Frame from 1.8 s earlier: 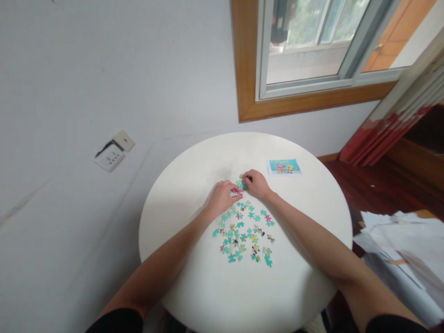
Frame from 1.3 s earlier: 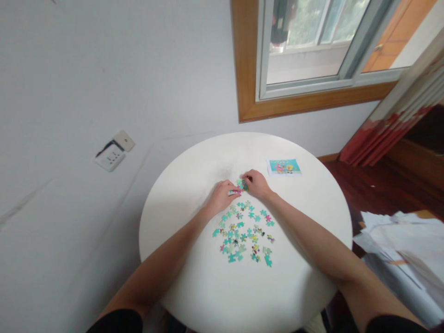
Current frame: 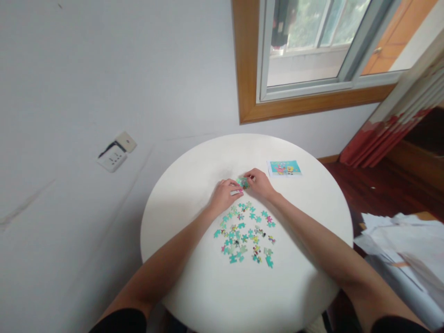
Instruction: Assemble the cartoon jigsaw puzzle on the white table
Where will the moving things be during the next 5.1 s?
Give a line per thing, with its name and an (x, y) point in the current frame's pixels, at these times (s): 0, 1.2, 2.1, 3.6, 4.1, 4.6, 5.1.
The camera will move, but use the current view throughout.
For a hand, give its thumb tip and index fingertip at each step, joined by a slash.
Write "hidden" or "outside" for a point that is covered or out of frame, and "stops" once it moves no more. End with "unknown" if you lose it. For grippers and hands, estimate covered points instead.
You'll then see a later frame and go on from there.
teal and magenta jigsaw piece: (269, 219) (269, 219) (269, 219) (270, 219) (273, 213) (276, 209) (247, 184)
left hand: (243, 194)/(243, 189) (242, 193)/(243, 189) (242, 193)/(243, 189) (232, 190)/(244, 189) (234, 189)/(244, 189) (236, 189)/(244, 190) (241, 190)/(242, 186)
right hand: (249, 180)/(244, 180) (248, 187)/(246, 189) (247, 183)/(247, 185) (270, 213)/(271, 215) (276, 214)/(273, 212) (281, 212)/(276, 212) (248, 184)/(246, 185)

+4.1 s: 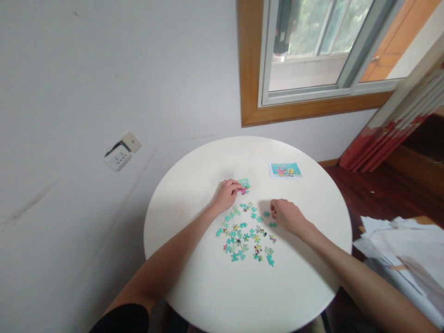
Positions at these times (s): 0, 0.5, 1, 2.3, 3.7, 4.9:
teal and magenta jigsaw piece: (273, 214) (277, 209) (248, 185) (236, 190) stops
right hand: (276, 214)/(273, 212) (281, 213)/(276, 213) (249, 184)/(247, 185) (248, 182)/(246, 180) (253, 188)/(244, 191) (253, 184)/(248, 184)

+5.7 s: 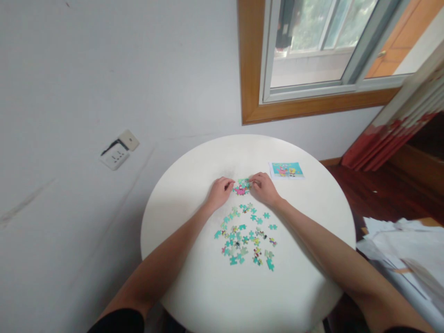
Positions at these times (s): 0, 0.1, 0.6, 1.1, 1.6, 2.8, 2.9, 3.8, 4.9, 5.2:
jigsaw piece with black patch: (265, 236) (265, 236) (265, 236) (265, 236) (265, 236) (265, 236) (264, 235) (245, 201) (240, 191) (243, 190)
left hand: (233, 183)/(236, 184) (233, 184)/(236, 185) (233, 186)/(236, 186) (238, 190)/(237, 186) (236, 188)/(237, 186) (266, 236)/(265, 234) (266, 238)/(265, 236) (252, 204)/(252, 207) (241, 192)/(243, 191) (242, 191)/(242, 190)
right hand: (254, 183)/(247, 183) (256, 183)/(249, 182) (255, 183)/(249, 183) (255, 184)/(249, 184) (255, 184)/(249, 184) (255, 184)/(249, 185) (255, 184)/(249, 185) (255, 184)/(250, 184) (255, 183)/(250, 184) (246, 190)/(244, 190)

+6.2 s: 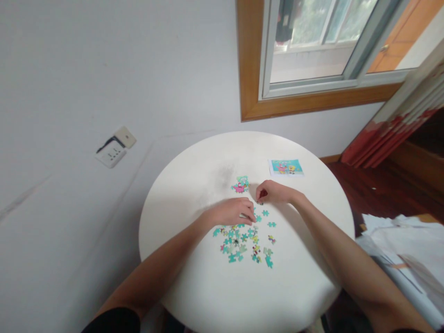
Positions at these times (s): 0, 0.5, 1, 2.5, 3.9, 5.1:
yellow multicolored jigsaw piece: (272, 239) (272, 239) (272, 239) (237, 189) stops
left hand: (253, 226)/(256, 227) (257, 242)/(261, 242) (256, 218)/(257, 221) (239, 191)/(241, 190) (241, 197)/(243, 190) (240, 198)/(240, 192)
right hand: (262, 203)/(260, 204) (262, 204)/(259, 207) (260, 208)/(258, 210) (254, 191)/(257, 195) stops

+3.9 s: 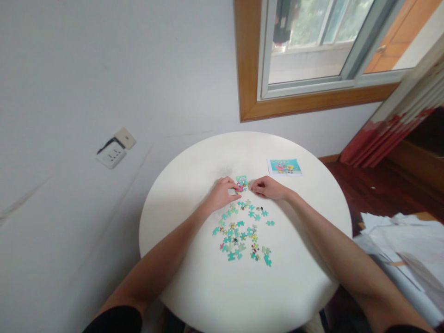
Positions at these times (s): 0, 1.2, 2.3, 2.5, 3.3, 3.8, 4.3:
left hand: (240, 197)/(242, 190) (239, 198)/(239, 191) (238, 193)/(241, 191) (239, 193)/(241, 190) (238, 195)/(241, 189) (235, 186)/(238, 184) (234, 186)/(237, 184)

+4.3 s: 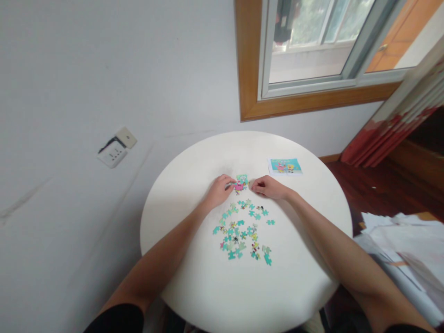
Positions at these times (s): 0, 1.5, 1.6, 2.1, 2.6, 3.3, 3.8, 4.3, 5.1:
teal jigsaw piece with pink tip: (223, 246) (223, 246) (223, 246) (223, 247) (223, 247) (221, 237) (242, 182) (241, 184) (236, 182)
right hand: (253, 190)/(257, 194) (224, 237)/(225, 237) (221, 250)/(223, 246) (221, 250)/(220, 244) (221, 252)/(222, 248) (220, 236)/(220, 240) (246, 182)/(246, 182) (246, 183)/(242, 183) (251, 181)/(245, 180)

